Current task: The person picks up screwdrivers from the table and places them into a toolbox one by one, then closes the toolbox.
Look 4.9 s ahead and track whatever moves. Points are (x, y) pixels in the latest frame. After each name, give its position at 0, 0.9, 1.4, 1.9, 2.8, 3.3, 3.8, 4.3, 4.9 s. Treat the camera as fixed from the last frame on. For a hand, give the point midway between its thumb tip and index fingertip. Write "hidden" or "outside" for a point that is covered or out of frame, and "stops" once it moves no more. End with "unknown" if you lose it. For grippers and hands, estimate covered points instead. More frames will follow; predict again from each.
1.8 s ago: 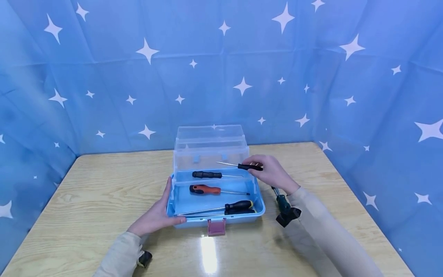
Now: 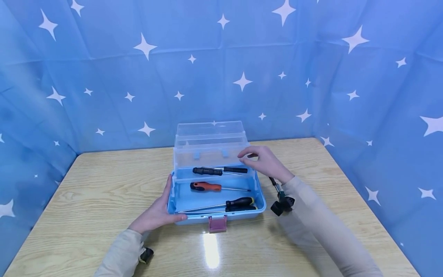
stubby green screwdriver: (281, 195) (281, 195) (281, 195) (281, 195) (283, 197) (284, 195) (287, 194) (289, 189) (290, 186)
right hand: (245, 159) (274, 167) (286, 179) (289, 188) (286, 197) (288, 197) (293, 195) (295, 189) (295, 184)

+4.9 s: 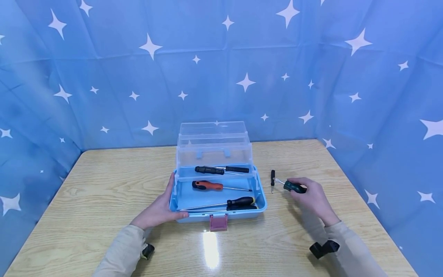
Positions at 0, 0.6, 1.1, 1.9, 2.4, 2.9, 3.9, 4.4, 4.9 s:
stubby green screwdriver: (291, 186) (287, 180) (279, 178) (263, 180) (252, 182) (243, 185) (235, 191) stops
right hand: (296, 185) (293, 180) (285, 179) (268, 180) (257, 183) (247, 186) (247, 190) (259, 185) (266, 182)

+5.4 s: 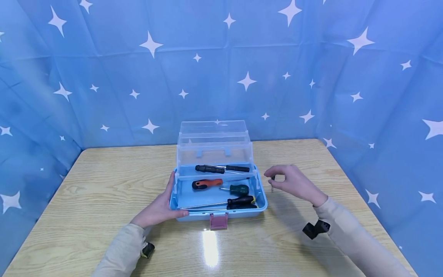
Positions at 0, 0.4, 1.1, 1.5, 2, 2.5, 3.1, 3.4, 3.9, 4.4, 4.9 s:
small black screwdriver: (273, 178) (273, 178) (273, 178) (273, 180) (272, 179) (272, 177) (273, 177) (273, 176) (277, 175) (278, 171) (272, 172)
right hand: (273, 179) (274, 179) (276, 176) (276, 176) (278, 177) (278, 177) (276, 177) (276, 177) (280, 176) (282, 172) (277, 171)

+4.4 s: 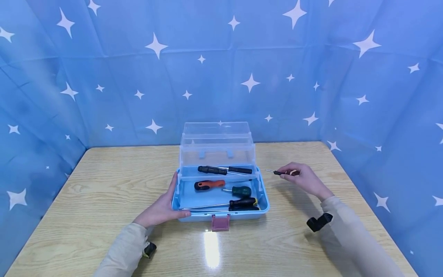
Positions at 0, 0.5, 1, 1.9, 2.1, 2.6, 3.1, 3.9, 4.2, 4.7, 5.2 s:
small black screwdriver: (281, 173) (275, 174) (264, 178) (244, 183) (240, 181) (231, 188) (224, 195) (217, 196) stops
right hand: (285, 174) (280, 174) (268, 180) (248, 183) (246, 182) (235, 189) (228, 196) (230, 196) (236, 194) (246, 188) (254, 184)

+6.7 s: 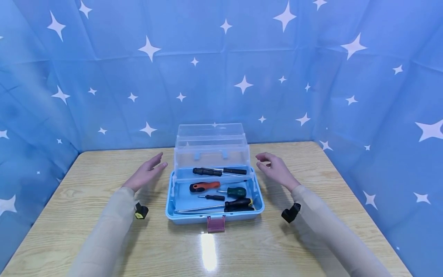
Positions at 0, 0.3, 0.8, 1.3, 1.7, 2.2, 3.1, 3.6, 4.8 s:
left hand: (168, 158) (171, 156) (176, 154) (182, 153) (182, 152) (180, 149) (176, 148) (172, 148) (181, 169)
right hand: (262, 160) (260, 153) (254, 148) unknown

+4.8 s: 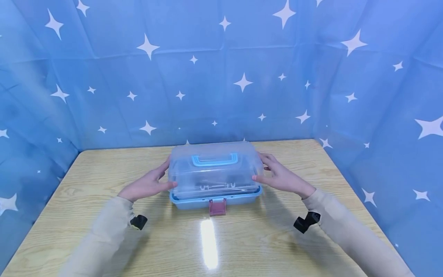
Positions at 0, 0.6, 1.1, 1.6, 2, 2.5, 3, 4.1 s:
blue toolbox with clear lid: (215, 175) (217, 167) stops
left hand: (181, 167) (185, 166) (186, 162) (191, 162) (191, 161) (194, 159) stops
right hand: (259, 163) (259, 165) (254, 171) (235, 197) (231, 202) (232, 198) (232, 188) (231, 192)

